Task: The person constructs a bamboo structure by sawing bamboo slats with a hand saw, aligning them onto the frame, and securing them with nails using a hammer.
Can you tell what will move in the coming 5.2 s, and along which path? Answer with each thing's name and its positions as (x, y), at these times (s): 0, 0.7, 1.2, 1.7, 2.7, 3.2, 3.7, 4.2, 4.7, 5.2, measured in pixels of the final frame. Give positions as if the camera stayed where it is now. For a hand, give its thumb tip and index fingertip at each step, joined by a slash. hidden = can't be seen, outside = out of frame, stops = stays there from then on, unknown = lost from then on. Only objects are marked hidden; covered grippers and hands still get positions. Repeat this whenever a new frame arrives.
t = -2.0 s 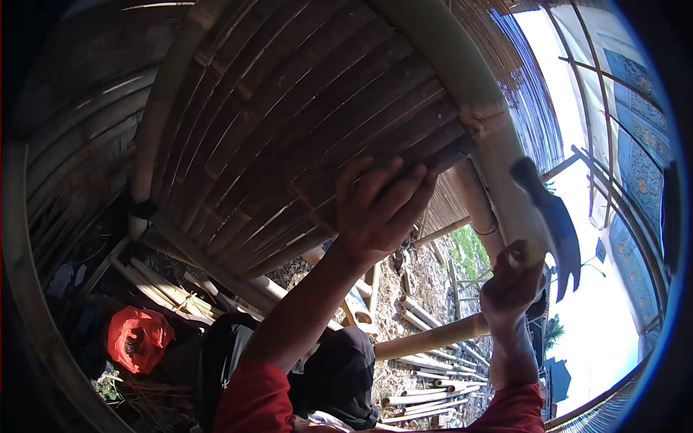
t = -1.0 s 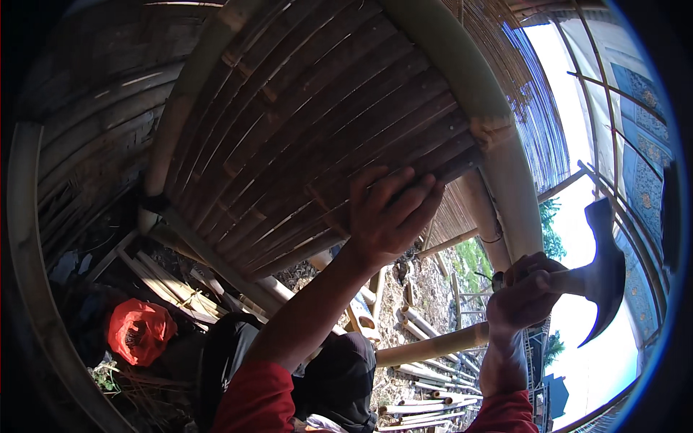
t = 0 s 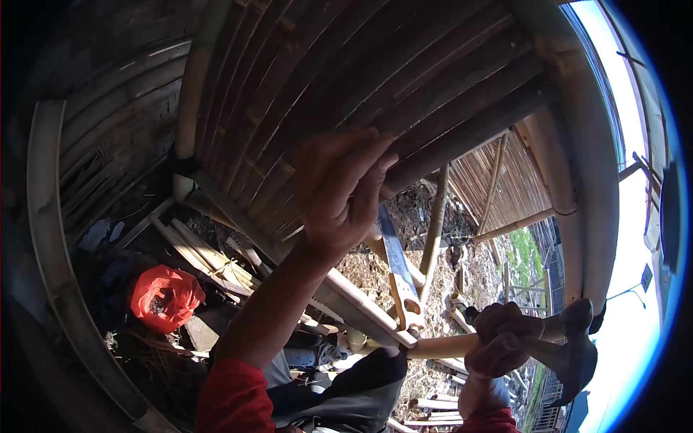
claw hammer with yellow handle: (547, 352) (322, 346) (320, 344) (330, 348) (326, 345) (355, 261) (325, 237) (326, 223) (327, 229) (321, 234)
small metal nail: hidden hidden hidden hidden hidden (256, 259) (276, 234) (278, 247) stops
left hand: (391, 155)/(386, 134) (289, 253)/(282, 245) (293, 258)/(287, 245) (166, 297)/(163, 291) (180, 298)/(176, 287) (260, 260)/(261, 255) (275, 231)/(271, 230) (276, 246)/(270, 247) (285, 252)/(278, 248) (289, 248)/(281, 246)
right hand: (489, 328)/(494, 320) (335, 357)/(338, 349) (337, 357)/(339, 346) (337, 353)/(337, 346) (331, 355)/(335, 348) (356, 285)/(359, 267) (334, 262)/(338, 245) (315, 240)/(322, 223) stops

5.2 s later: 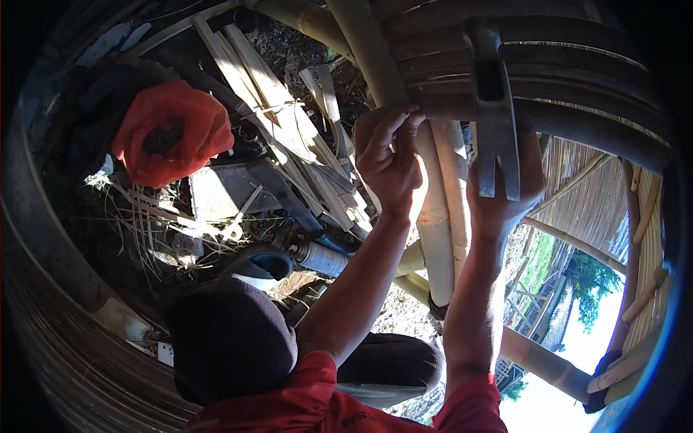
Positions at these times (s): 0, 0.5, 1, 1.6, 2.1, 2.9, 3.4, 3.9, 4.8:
claw hammer with yellow handle: (496, 130) (518, 114) (520, 112) (465, 191) (452, 167) (498, 248) (619, 210) (467, 210) (448, 169)
left hand: (416, 120)/(409, 111) (419, 117)/(414, 111) (425, 115)/(422, 105) (435, 124)/(428, 110) (440, 129)/(431, 113) (424, 115)/(370, 110) (549, 199)/(524, 132) (557, 210)/(520, 126) (544, 205)/(524, 127)
right hand: (488, 130)/(498, 116) (486, 121)/(497, 117) (486, 122)/(506, 112) (507, 233)/(489, 195) (508, 210)/(464, 179) (491, 307)/(504, 280) (608, 286)/(634, 243) (535, 244)/(554, 218) (488, 228)/(546, 219)

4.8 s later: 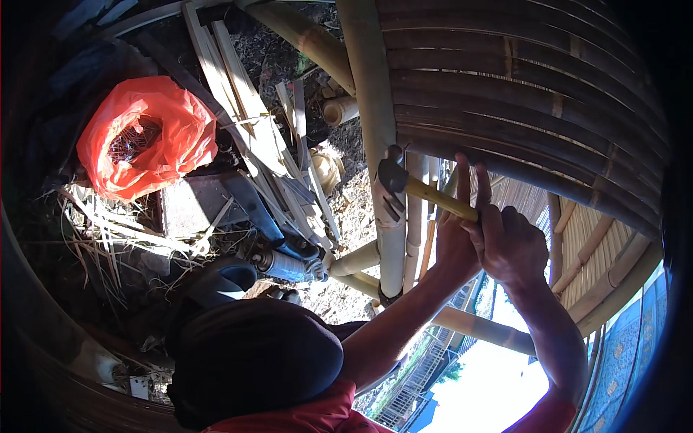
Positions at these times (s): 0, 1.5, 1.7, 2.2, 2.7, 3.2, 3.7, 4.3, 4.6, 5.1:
claw hammer with yellow handle: (428, 194) (439, 188) (397, 326) (424, 192) (432, 184) (435, 174) (500, 304) (461, 322) (507, 302) (458, 273)
left hand: (488, 216)/(483, 165) (491, 219)/(478, 165) (487, 224)/(475, 165) (490, 220)/(480, 174) (490, 218)/(473, 164) (491, 224)/(475, 172) (467, 146)/(485, 139) (467, 141)/(472, 145) (546, 174)/(541, 106) (519, 162)/(536, 83)
right hand: (460, 236)/(495, 228) (463, 234)/(496, 235) (452, 277)/(491, 256) (457, 240)/(489, 221) (459, 228)/(488, 214) (455, 228)/(481, 211) (478, 311)/(460, 294) (461, 341)/(436, 309) (492, 332)/(460, 330) (436, 323)/(425, 319)

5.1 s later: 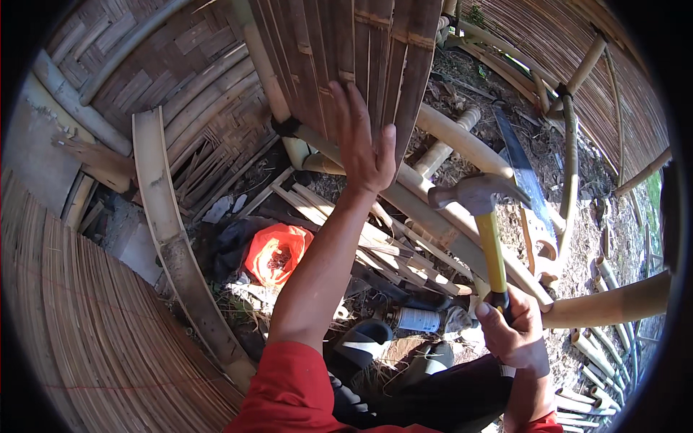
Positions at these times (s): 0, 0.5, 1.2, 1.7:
claw hammer with yellow handle: (489, 240) (407, 342) stops
left hand: (387, 121)/(336, 83) (368, 97)/(320, 76) (377, 83)/(342, 98) (369, 85)/(341, 113)
right hand: (480, 308)/(481, 310) (419, 356)/(425, 354) (426, 268)/(429, 262) (426, 279)/(432, 267)

